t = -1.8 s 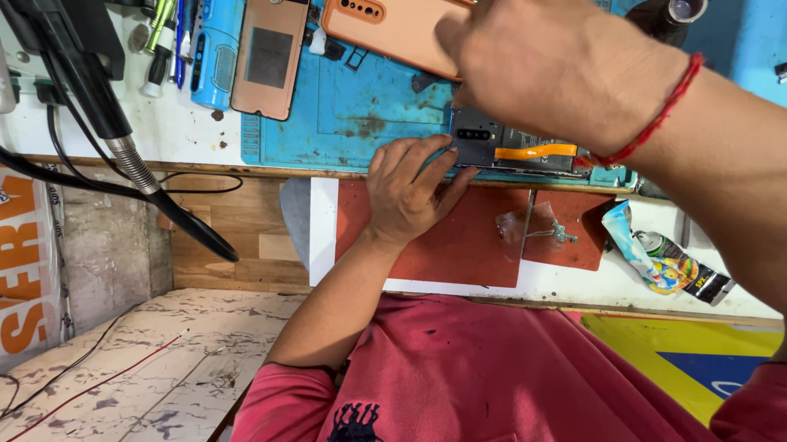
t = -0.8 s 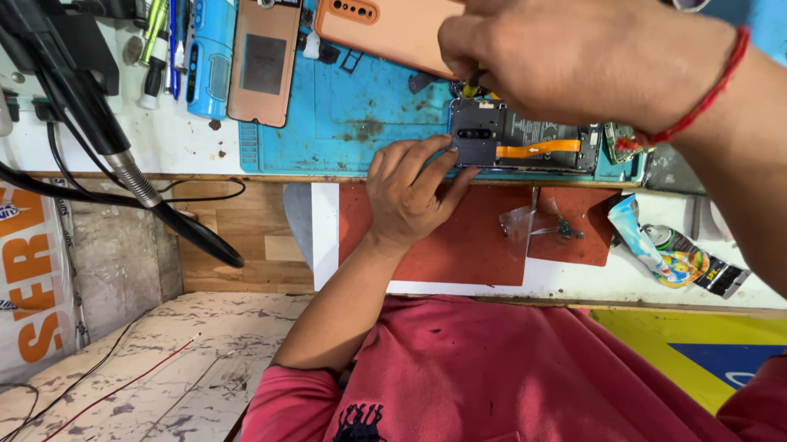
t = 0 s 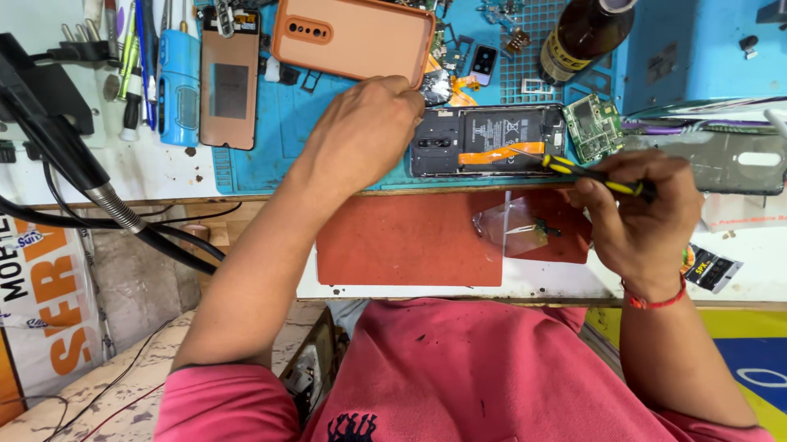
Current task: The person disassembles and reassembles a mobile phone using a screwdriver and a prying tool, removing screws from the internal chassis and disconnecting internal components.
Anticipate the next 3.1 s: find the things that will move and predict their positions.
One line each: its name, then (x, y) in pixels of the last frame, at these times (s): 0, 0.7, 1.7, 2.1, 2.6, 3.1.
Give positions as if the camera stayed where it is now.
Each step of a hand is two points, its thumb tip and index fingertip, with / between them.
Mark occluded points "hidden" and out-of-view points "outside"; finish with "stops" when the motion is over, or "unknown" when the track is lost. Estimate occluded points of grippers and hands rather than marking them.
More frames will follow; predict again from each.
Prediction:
yellow and black screwdriver: (588, 176) (584, 211) (709, 234) (587, 162) (538, 133) (538, 133)
left hand: (412, 116)/(408, 115) (417, 129)/(409, 103) (595, 165)/(608, 144) (478, 181)/(447, 107) (477, 183)/(438, 114) (481, 182)/(440, 115)
right hand: (587, 182)/(623, 181) (580, 214)/(617, 217) (715, 235)/(736, 246) (615, 178)/(622, 171) (568, 151)/(571, 142) (562, 149)/(563, 140)

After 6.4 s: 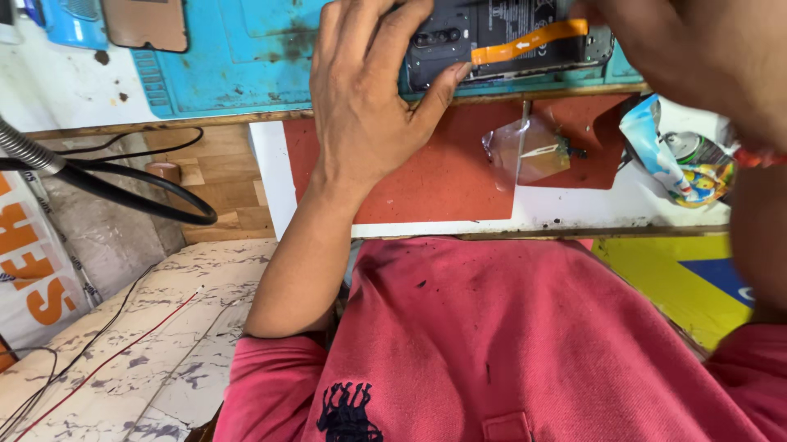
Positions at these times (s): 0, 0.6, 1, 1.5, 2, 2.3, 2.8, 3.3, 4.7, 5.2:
opened smartphone with orange flex cable: (507, 39) (510, 18) (506, 21) (505, 31) (474, 47) (571, 15) (539, 51) (784, 75) outside (501, 101)
yellow and black screwdriver: hidden (584, 129) (511, 157) (501, 187) stops
left hand: (459, 67)/(424, 3) (418, 103)/(416, 17) (424, 105)/outside (432, 121)/(418, 5) (403, 115)/(385, 23) (459, 98)/outside outside (520, 2)/outside (665, 48)/outside (392, 29)/outside
right hand: (593, 11)/outside (596, 130)/(627, 132) (528, 166)/(539, 154) (554, 94)/(595, 56) (514, 78)/outside (634, 31)/outside (556, 135)/(556, 133) outside outside (531, 164)/(545, 145)

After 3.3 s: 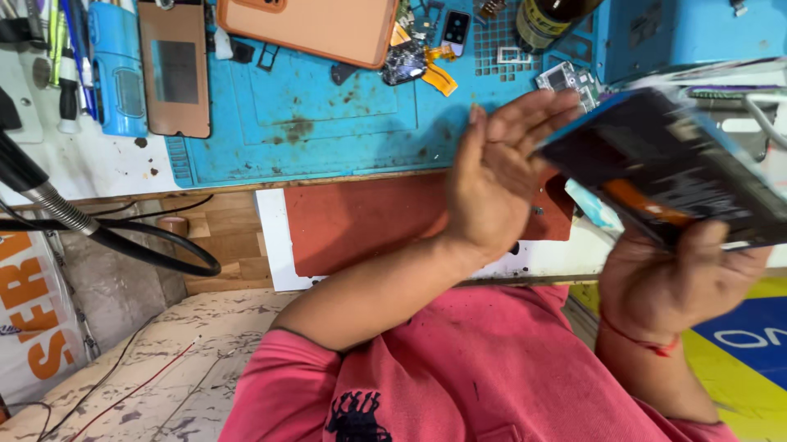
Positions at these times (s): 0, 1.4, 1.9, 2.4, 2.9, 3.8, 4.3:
opened smartphone with orange flex cable: (670, 169) (749, 167) (462, 184) (457, 250) (465, 234) (322, 190) (347, 234)
left hand: (472, 112)/(543, 109) (567, 158)/(572, 71) (371, 138)/(482, 101) (399, 190)/(491, 201) (414, 177)/(506, 179) (256, 150)/(332, 131) (311, 201)/(328, 181)
right hand: (714, 240)/(728, 204) outside (493, 230)/(504, 214) (515, 223)/(532, 214) (500, 224)/(504, 215) (510, 211)/(514, 203) (516, 227)/(538, 175)

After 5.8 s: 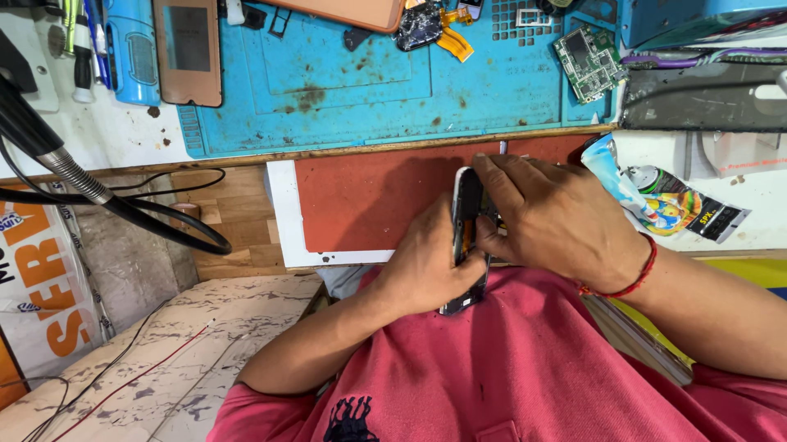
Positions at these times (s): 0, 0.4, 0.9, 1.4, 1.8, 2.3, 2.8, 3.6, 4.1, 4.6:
opened smartphone with orange flex cable: (466, 241) (473, 243) (467, 232) (438, 206) (420, 123) (452, 95) (447, 95) (447, 94) (451, 93) (458, 94)
yellow and black screwdriver: (488, 221) (488, 221) (488, 221) (488, 221) (488, 228) (623, 111) (528, 123) hidden hidden (497, 118)
left hand: (478, 249)/(468, 204) (480, 258)/(468, 219) (471, 246)/(468, 197) (433, 196)/(436, 161) (452, 147)/(436, 68) (455, 143)/(465, 24) (456, 148)/(462, 43) (460, 146)/(464, 46) (458, 148)/(466, 44) (468, 147)/(473, 36)
right hand: (484, 223)/(487, 154) (488, 225)/(490, 157) (480, 214)/(492, 152) (572, 204)/(570, 186) (519, 237)/(519, 218) (656, 119)/(676, 110) (547, 123)/(564, 109) (494, 177)/(465, 133) (505, 162)/(484, 110) (533, 150)/(504, 106)

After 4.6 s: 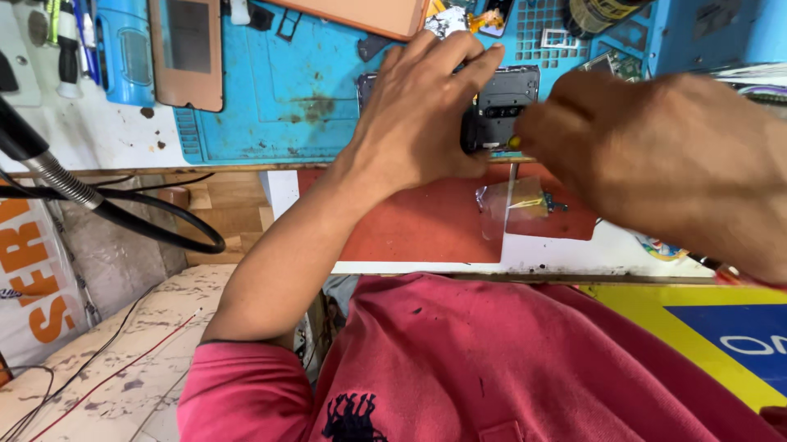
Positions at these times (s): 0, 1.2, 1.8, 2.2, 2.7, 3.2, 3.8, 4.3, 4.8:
opened smartphone with orange flex cable: (473, 110) (456, 106) stops
yellow and black screwdriver: (516, 142) (516, 138) (623, 120) (615, 97) (603, 93) (558, 85) hidden hidden hidden
left hand: (481, 166)/(496, 55) (481, 157)/(476, 141) (488, 160)/(482, 114) (500, 160)/(492, 79) (499, 161)/(489, 83) (497, 160)/(485, 84) (490, 147)/(474, 78) stops
right hand: (553, 180)/(527, 133) (577, 174)/(539, 120) (627, 134)/(634, 116) (618, 103)/(638, 93) (605, 93)/(625, 86) (592, 92)/(589, 63) (550, 81)/(557, 18) (561, 71)/(548, 32) (603, 95)/(578, 66)

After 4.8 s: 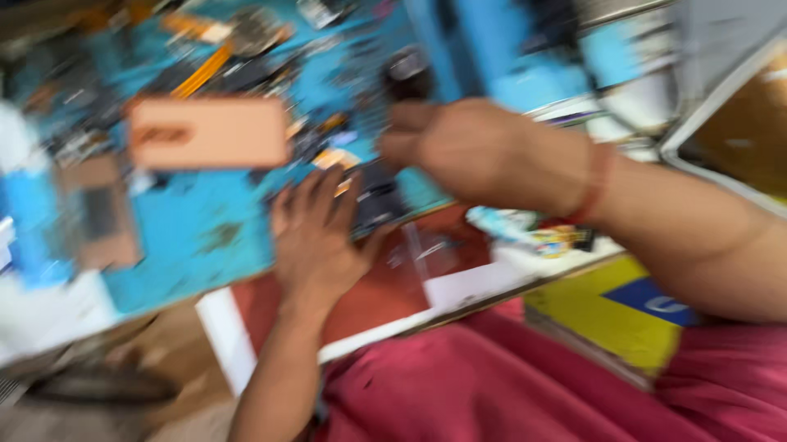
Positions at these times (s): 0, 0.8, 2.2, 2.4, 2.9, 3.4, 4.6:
opened smartphone with orange flex cable: (363, 200) (363, 200) (354, 210) (354, 210) (338, 211) (425, 259) (392, 274)
yellow and black screwdriver: hidden (404, 165) (430, 216) (433, 221) (447, 255) hidden (453, 248)
left hand: (389, 226)/(353, 177) (392, 236)/(359, 185) (375, 246)/(340, 193) (375, 245)/(330, 186) (343, 251)/(304, 193) (426, 308)/(435, 272) (379, 293)/(374, 265)
right hand: (432, 169)/(407, 156) (408, 167)/(404, 135) (444, 223)/(441, 211) (448, 230)/(449, 218) (462, 259)/(463, 248) (468, 206)/(438, 196) (533, 153)/(517, 143)

